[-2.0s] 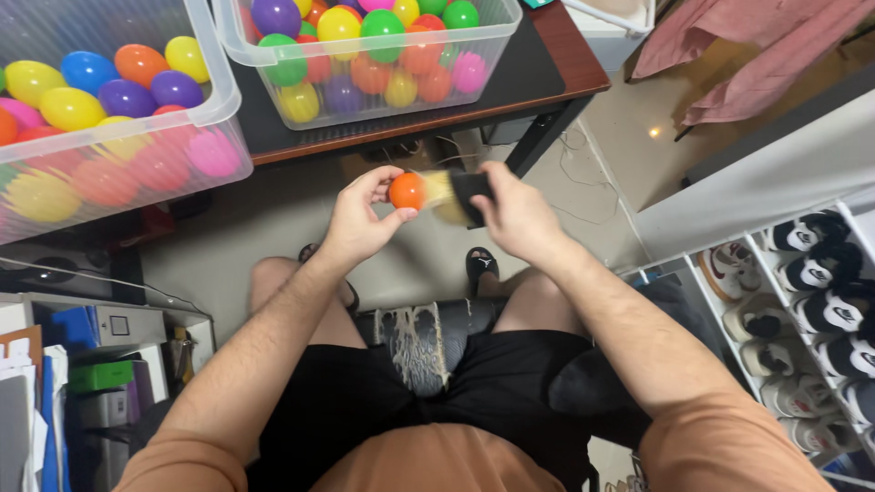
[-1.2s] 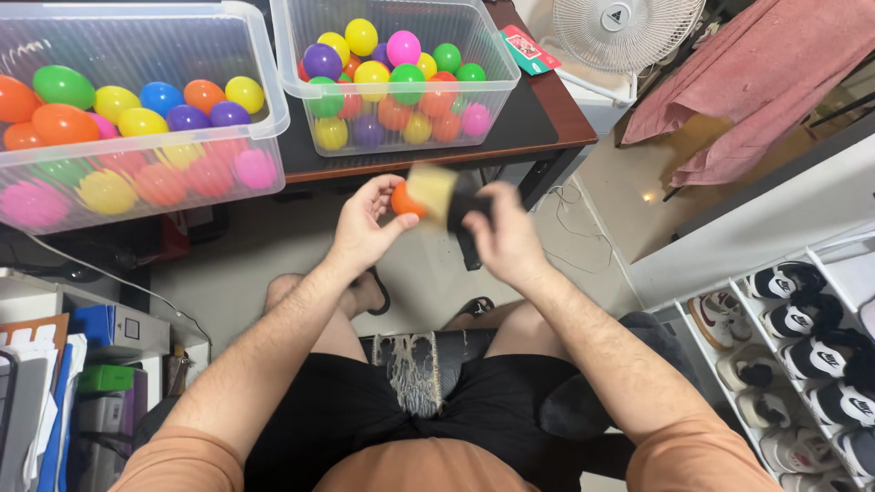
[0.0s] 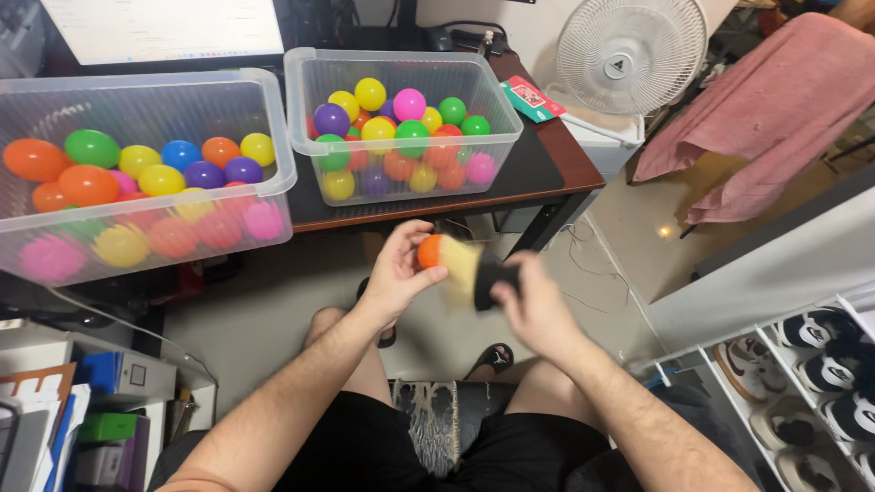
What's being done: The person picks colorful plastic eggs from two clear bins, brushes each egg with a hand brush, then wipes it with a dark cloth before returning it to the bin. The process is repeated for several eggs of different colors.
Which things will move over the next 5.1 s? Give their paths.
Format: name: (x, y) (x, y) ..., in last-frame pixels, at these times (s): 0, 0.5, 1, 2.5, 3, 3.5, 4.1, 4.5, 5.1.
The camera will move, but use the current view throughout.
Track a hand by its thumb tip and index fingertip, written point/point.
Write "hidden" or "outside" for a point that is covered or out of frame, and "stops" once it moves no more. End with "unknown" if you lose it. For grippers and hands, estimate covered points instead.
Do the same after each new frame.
black hand brush with yellow bristles: (479, 277) (499, 236) (489, 250) (495, 240) (473, 278) (468, 276) (473, 290) (479, 258) (499, 233)
left hand: (441, 275)/(429, 235) (432, 264)/(419, 227) (422, 253)/(428, 230) (429, 262)/(417, 234) (427, 260)/(416, 235) (435, 268)/(422, 243) (435, 260)/(419, 236) (432, 258)/(415, 231) (419, 243)/(433, 222)
right hand: (510, 278)/(523, 256) (505, 269)/(524, 248) (502, 270)/(520, 247) (499, 276)/(517, 252) (489, 284)/(504, 258) (493, 287)/(511, 267) (488, 289)/(506, 264) (488, 276)/(507, 255) (507, 257)/(525, 238)

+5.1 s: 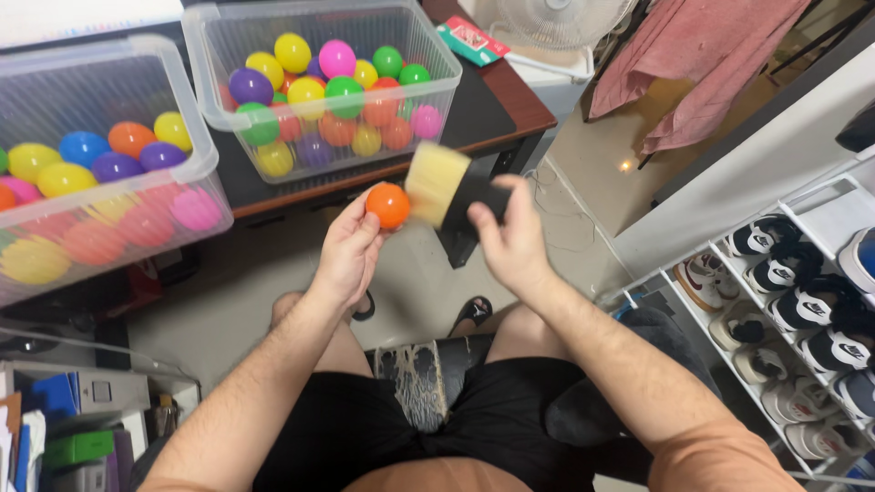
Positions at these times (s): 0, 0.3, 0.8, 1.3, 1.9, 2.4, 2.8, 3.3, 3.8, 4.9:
orange plastic egg: (387, 205) (385, 206) (387, 209) (390, 209) (381, 193) (381, 190) (378, 196) (390, 198) (381, 200) (375, 189)
black hand brush with yellow bristles: (458, 191) (457, 190) (439, 239) (461, 209) (463, 200) (441, 237) (464, 184) (439, 253) (462, 187) (445, 137)
left hand: (376, 211)/(388, 186) (374, 212)/(387, 188) (376, 212)/(386, 189) (398, 229)/(379, 191) (388, 209)/(364, 174) (388, 208)/(365, 177) (392, 211)/(364, 177) (394, 216)/(374, 185) (390, 216)/(366, 184) (379, 200)/(362, 172)
right hand: (469, 215)/(486, 193) (468, 217)/(484, 197) (451, 236)/(463, 211) (475, 220)/(491, 196) (477, 211)/(496, 186) (460, 229)/(475, 200) (480, 208)/(502, 181) (456, 235)/(472, 205) (482, 210)/(500, 182) (469, 132)/(494, 92)

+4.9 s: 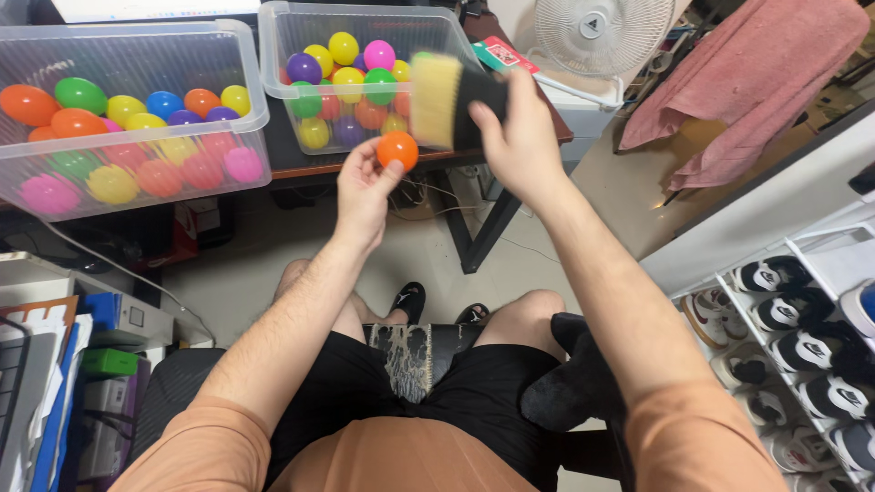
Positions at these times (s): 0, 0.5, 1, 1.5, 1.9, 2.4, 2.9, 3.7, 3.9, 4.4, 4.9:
orange plastic egg: (396, 152) (379, 156) (397, 208) (396, 203) (395, 205) (395, 198) (395, 192) (382, 205) (376, 206) stops
black hand brush with yellow bristles: (458, 104) (463, 219) (461, 238) (432, 246) (454, 227) (435, 242) (464, 203) (434, 226) (417, 237) (432, 220) (421, 219)
left hand: (398, 160)/(387, 136) (376, 166)/(366, 137) (397, 219)/(392, 189) (396, 217)/(388, 190) (398, 211)/(391, 184) (396, 211)/(388, 185) (397, 209)/(388, 184) (384, 215)/(372, 191) (380, 217)/(368, 193) stops
right hand: (479, 102)/(503, 69) (474, 236)/(492, 223) (473, 246)/(494, 227) (454, 249)/(469, 229) (466, 239)/(486, 221) (451, 250)/(471, 230) (466, 234)/(490, 215) (448, 239)/(467, 220) (437, 247)/(455, 225) (444, 229)/(462, 209) (437, 236)/(456, 213)

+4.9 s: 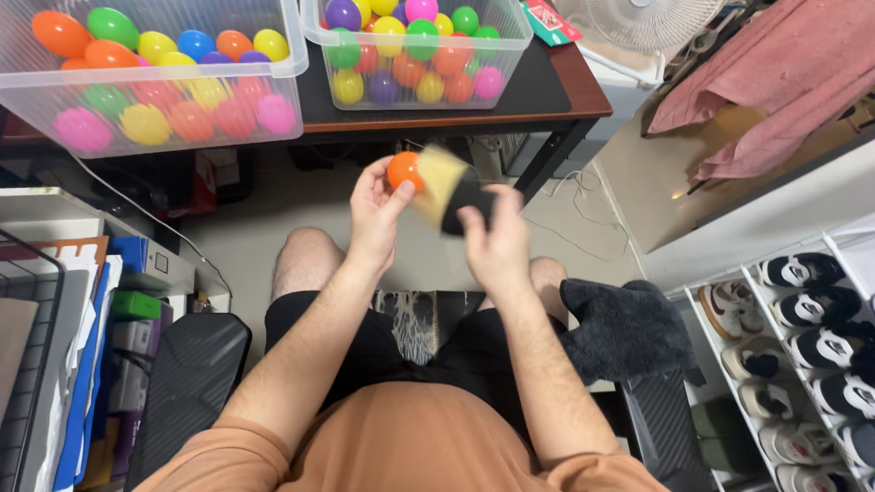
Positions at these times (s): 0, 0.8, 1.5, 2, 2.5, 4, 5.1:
orange plastic egg: (405, 172) (408, 182) (415, 166) (430, 158) (440, 158) (462, 162) (454, 178)
black hand brush with yellow bristles: (453, 193) (461, 203) (469, 152) (534, 89) (525, 87) stops
dark cloth: (625, 329) (625, 329) (625, 329) (625, 329) (625, 329) (468, 201) (472, 199)
left hand: (408, 183)/(397, 157) (418, 200)/(390, 145) (421, 185)/(400, 125) (440, 176)/(425, 141) (446, 180)/(433, 145) (472, 184)/(458, 143) (460, 185)/(450, 162)
right hand: (466, 212)/(487, 191) (472, 206)/(488, 186) (480, 180)/(498, 161) (546, 103)/(559, 106) (537, 129)/(554, 135) (504, 148)/(493, 135) (494, 156)/(479, 167)

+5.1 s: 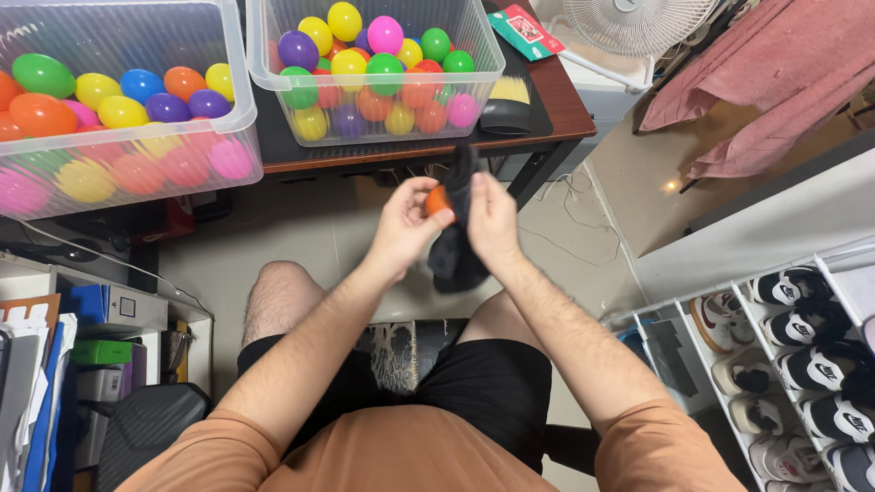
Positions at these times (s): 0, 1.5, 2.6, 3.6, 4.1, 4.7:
orange plastic egg: (439, 202) (403, 177) (417, 191) (450, 217) (438, 200) (439, 207)
dark cloth: (458, 230) (419, 231) (420, 248) (430, 269) (425, 266) (458, 224)
left hand: (446, 210)/(434, 184) (418, 192)/(398, 159) (433, 208)/(414, 174) (452, 234)/(434, 194) (445, 220)/(427, 182) (445, 230)/(420, 169)
right hand: (482, 177)/(466, 187) (452, 189)/(439, 176) (461, 198)/(455, 180) (468, 201)/(452, 200) (462, 197)/(445, 197) (477, 181)/(454, 180)

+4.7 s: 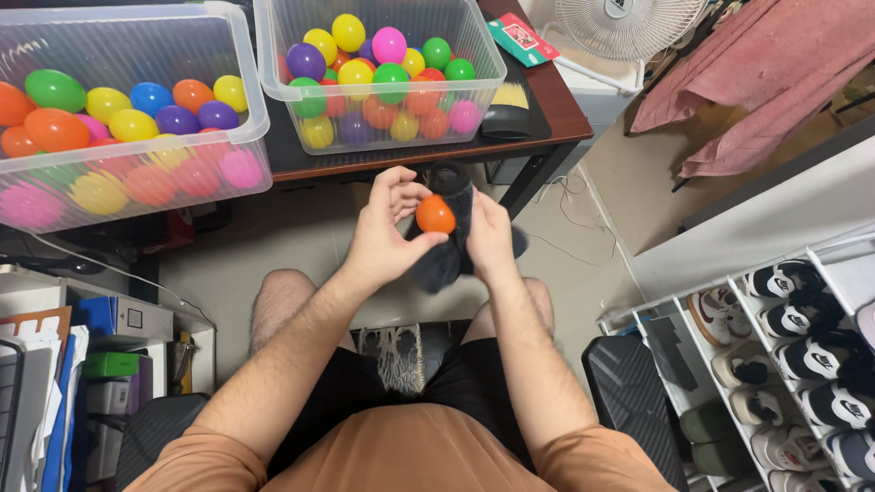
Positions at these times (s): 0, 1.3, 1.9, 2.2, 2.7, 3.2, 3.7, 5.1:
orange plastic egg: (435, 215) (438, 205) (447, 215) (444, 209) (456, 228) (438, 223) (434, 221) (458, 218)
dark cloth: (455, 232) (438, 274) (463, 235) (437, 271) (467, 242) (442, 274) (449, 261) (448, 277)
left hand: (441, 237)/(416, 178) (448, 227)/(435, 191) (454, 228)/(444, 198) (455, 220)/(445, 189) (462, 242)/(456, 208) (454, 237)/(435, 202) (448, 227)/(427, 198) (466, 233)/(447, 200)
right hand: (471, 188)/(449, 187) (459, 214)/(441, 212) (491, 195)/(483, 185) (490, 199)/(476, 190) (498, 203)/(478, 196) (482, 203)/(476, 195) (476, 202)/(464, 190) (477, 198)/(460, 201)

